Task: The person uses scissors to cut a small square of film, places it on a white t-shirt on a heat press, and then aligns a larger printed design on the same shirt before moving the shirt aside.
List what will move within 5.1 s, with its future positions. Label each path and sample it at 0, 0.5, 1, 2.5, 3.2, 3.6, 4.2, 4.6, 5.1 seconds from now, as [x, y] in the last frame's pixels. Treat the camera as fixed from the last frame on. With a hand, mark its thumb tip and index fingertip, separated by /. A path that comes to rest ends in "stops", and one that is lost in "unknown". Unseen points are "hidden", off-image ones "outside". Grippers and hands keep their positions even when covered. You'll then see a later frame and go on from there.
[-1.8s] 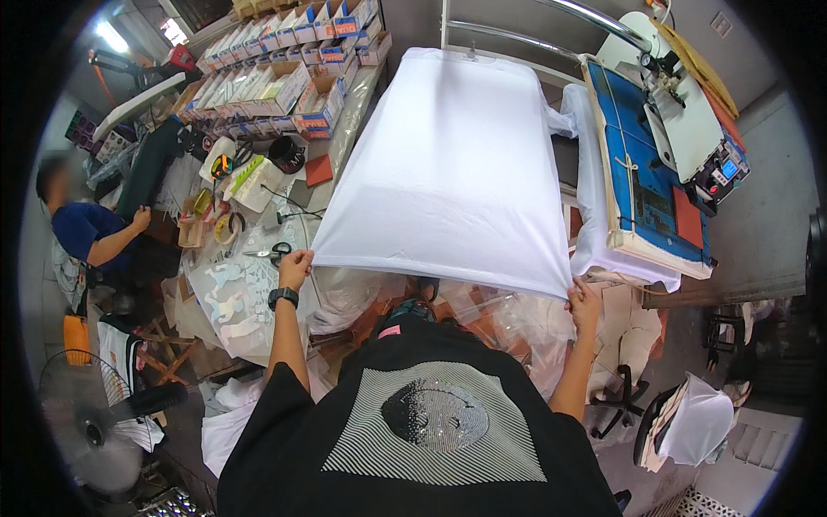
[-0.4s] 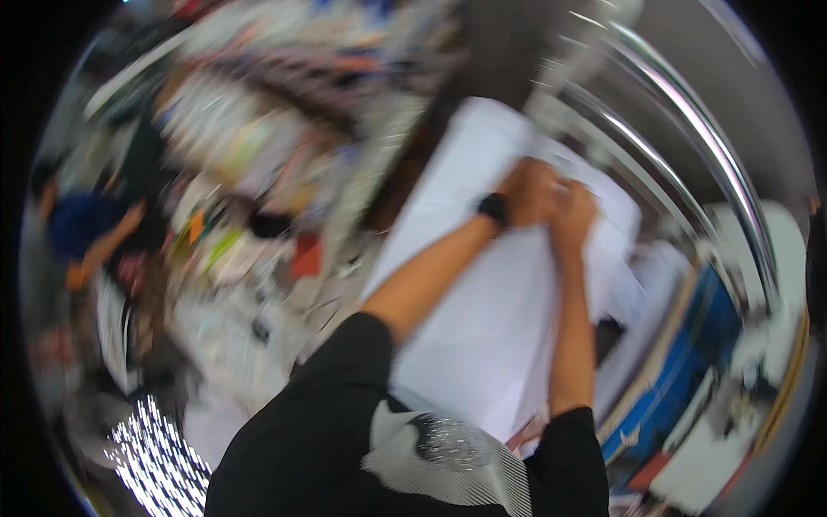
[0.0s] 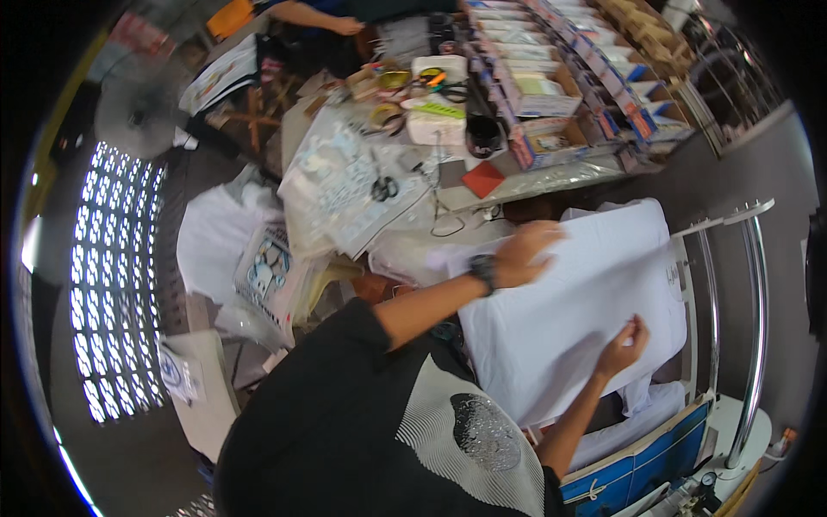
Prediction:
black-handled scissors: [382, 184] [382, 184] [382, 184] [512, 403] [482, 393] [482, 387] stops
PINOY printed transfer film: [346, 178] [346, 178] [346, 178] [425, 138] [553, 270] [552, 281] stops
left hand: [547, 262]/[561, 239] [339, 357]/[341, 349] [349, 277]/[355, 244] [461, 198]/[477, 181] [531, 321]/[561, 300] [524, 351]/[553, 326] [522, 355]/[553, 326] [521, 358]/[553, 325] [514, 362]/[554, 324]
right hand: [632, 324]/[637, 315] [406, 360]/[397, 355] [397, 265]/[396, 255] [494, 398]/[509, 388] [470, 386]/[469, 379] [467, 375]/[470, 372] [470, 375]/[472, 373] [466, 374]/[469, 373] [470, 374]/[495, 380]

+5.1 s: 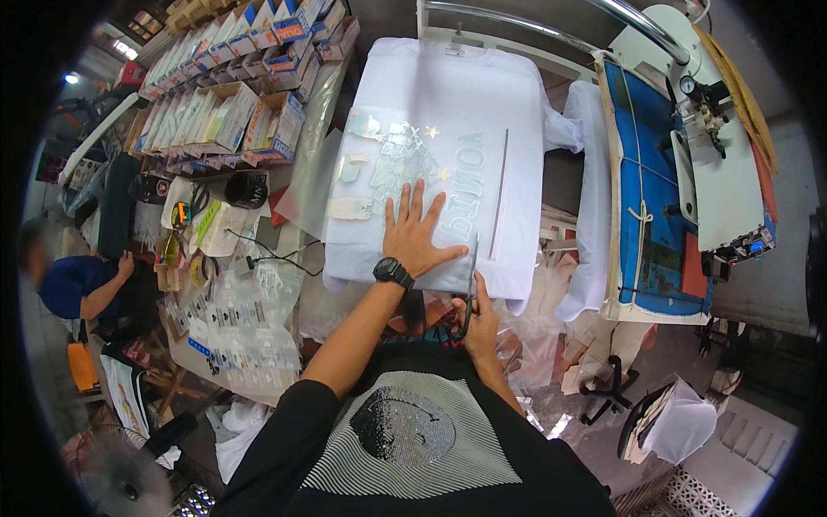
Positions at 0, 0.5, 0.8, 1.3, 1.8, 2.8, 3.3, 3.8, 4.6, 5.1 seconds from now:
black-handled scissors: [469, 292] [476, 258] [478, 239] [483, 204] [483, 182] [477, 300] [473, 290] [471, 290] [483, 240] [487, 211]
right hand: [453, 299]/[475, 275] [458, 260]/[478, 238] [461, 239]/[480, 222] [466, 200]/[483, 187] [477, 203]/[496, 170] [466, 315]/[465, 305] [458, 298]/[460, 294] [456, 300]/[468, 282] [467, 239]/[483, 222] [470, 209]/[486, 194]

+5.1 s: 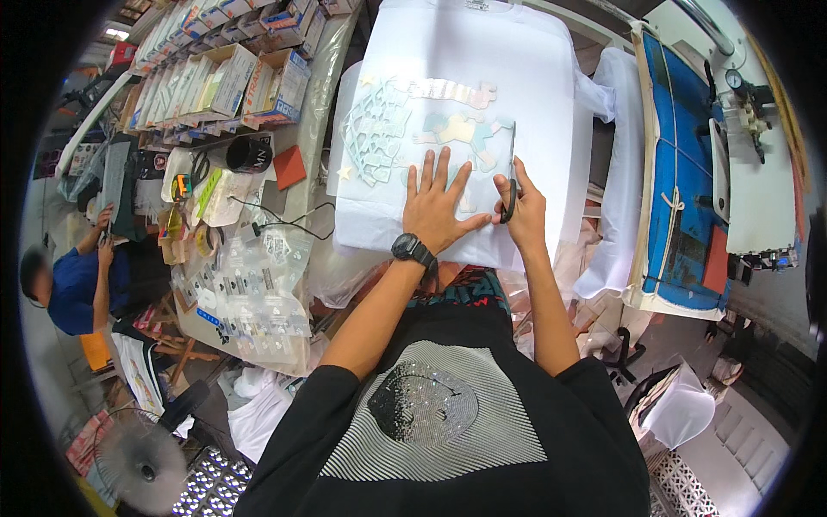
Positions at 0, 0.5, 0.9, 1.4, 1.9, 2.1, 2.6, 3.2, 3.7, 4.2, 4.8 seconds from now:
black-handled scissors: [512, 178] [536, 93] [561, 237] [487, 278] [480, 262] [479, 263] [482, 249] [496, 189] [503, 125] [488, 96] [522, 260]
PINOY printed transfer film: [420, 132] [421, 129] [425, 101] [423, 109] [423, 124] [420, 124] [416, 121] [426, 113] [434, 108] [420, 108] [434, 117]
left hand: [487, 216]/[468, 163] [487, 220]/[469, 166] [431, 187]/[417, 160] [465, 195]/[455, 155] [471, 207]/[459, 167] [472, 210]/[458, 166] [474, 214]/[452, 165] [475, 217]/[455, 165] [470, 221]/[450, 169] [473, 223]/[453, 172] [389, 161]/[379, 137]
right hand: [494, 176]/[511, 160] [515, 89]/[538, 79] [538, 254]/[557, 233] [472, 294]/[474, 287] [466, 270]/[469, 263] [464, 272]/[469, 266] [465, 258]/[487, 231] [478, 186]/[498, 168] [484, 116]/[500, 107] [491, 112]/[501, 86] [510, 283]/[528, 260]

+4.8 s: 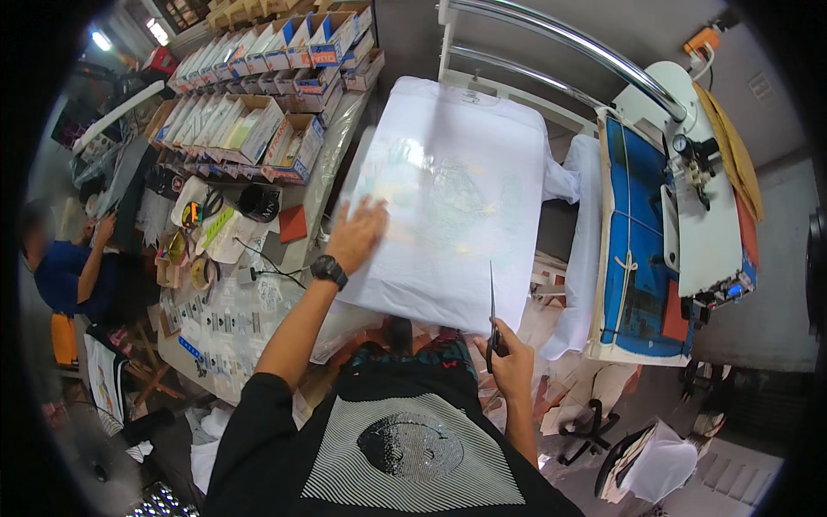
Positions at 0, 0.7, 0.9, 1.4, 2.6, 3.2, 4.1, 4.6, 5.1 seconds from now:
black-handled scissors: [492, 323] [452, 324] [429, 313] [504, 338] [508, 339] [252, 352] [230, 353] stops
PINOY printed transfer film: [426, 196] [426, 211] [426, 211] [441, 201] [430, 219] [422, 218] [427, 309] [427, 306] [438, 210]
left hand: [384, 231]/[378, 208] [456, 341]/[458, 303] [453, 343]/[448, 312] [459, 261]/[460, 227] [484, 333]/[476, 301] [260, 348]/[250, 343] [395, 260]/[393, 242] [369, 355]/[365, 328] [374, 252]/[367, 228]
right hand: [481, 343]/[497, 323] [451, 338]/[463, 308] [435, 341]/[437, 307] [493, 351]/[487, 340] [486, 351]/[504, 328] [449, 289]/[452, 258] [504, 362]/[508, 316] [472, 363]/[464, 361] [488, 276]/[490, 282]

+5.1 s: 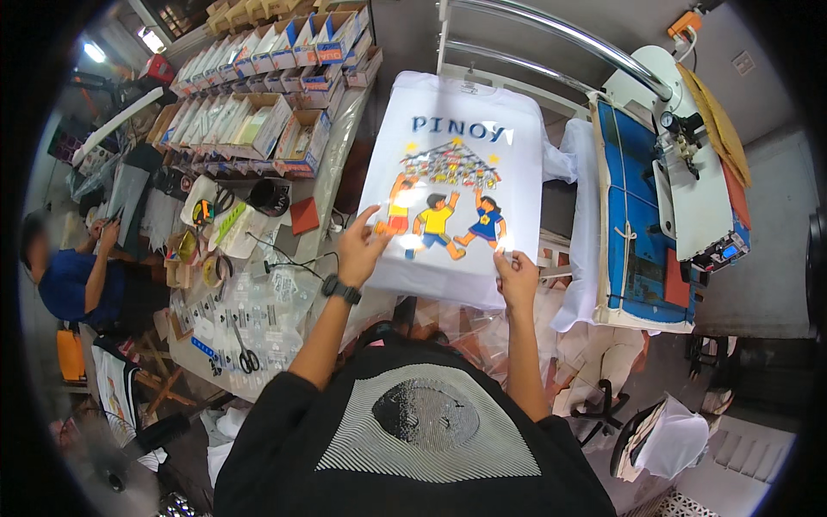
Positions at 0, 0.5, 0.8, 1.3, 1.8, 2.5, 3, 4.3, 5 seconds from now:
PINOY printed transfer film: [447, 191] [456, 181] [455, 178] [456, 178] [455, 178] [456, 176] stops
left hand: [388, 235]/[380, 213] [392, 239]/[389, 224] [393, 239]/[391, 224] [394, 243]/[393, 230] [393, 241]/[393, 230] [393, 241]/[392, 228] [369, 337]/[365, 337] [375, 369]/[375, 373] [363, 260]/[365, 252]
right hand: [497, 252]/[499, 258] [506, 254]/[505, 260] [503, 258]/[513, 252] [489, 269]/[496, 255] [490, 271]/[497, 256] [492, 271]/[498, 257] [454, 344]/[422, 307] [455, 345]/[430, 324] [516, 283]/[518, 270]

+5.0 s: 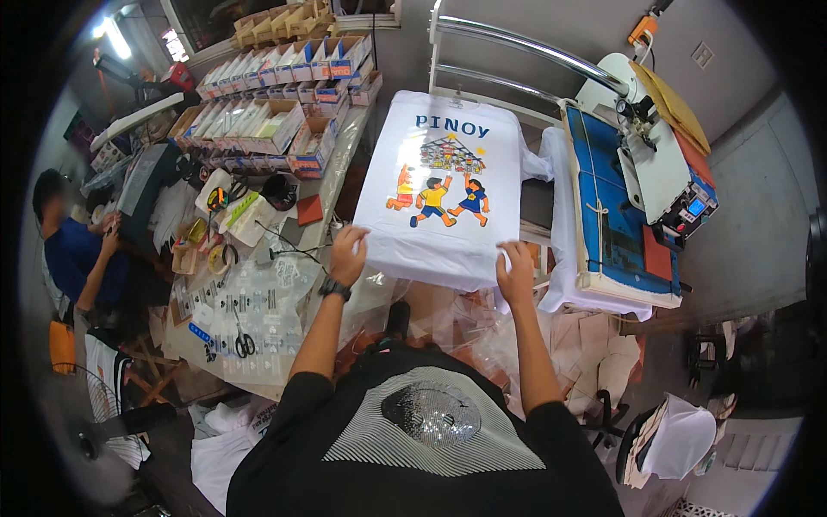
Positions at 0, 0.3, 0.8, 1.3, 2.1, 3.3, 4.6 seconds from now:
white t-shirt: [446, 184] [446, 184] [446, 184] [446, 184] [446, 184] [439, 195] [434, 221]
left hand: [362, 241]/[363, 235] [389, 219]/[389, 207] [389, 222]/[389, 210] [388, 223]/[388, 210] [388, 224]/[388, 211] [322, 251]/[329, 253] [302, 287]/[303, 291]
right hand: [499, 259]/[501, 247] [483, 239]/[490, 225] [483, 242]/[489, 228] [484, 243]/[490, 229] [484, 245]/[490, 230] [537, 279]/[534, 275] [542, 322]/[539, 324]

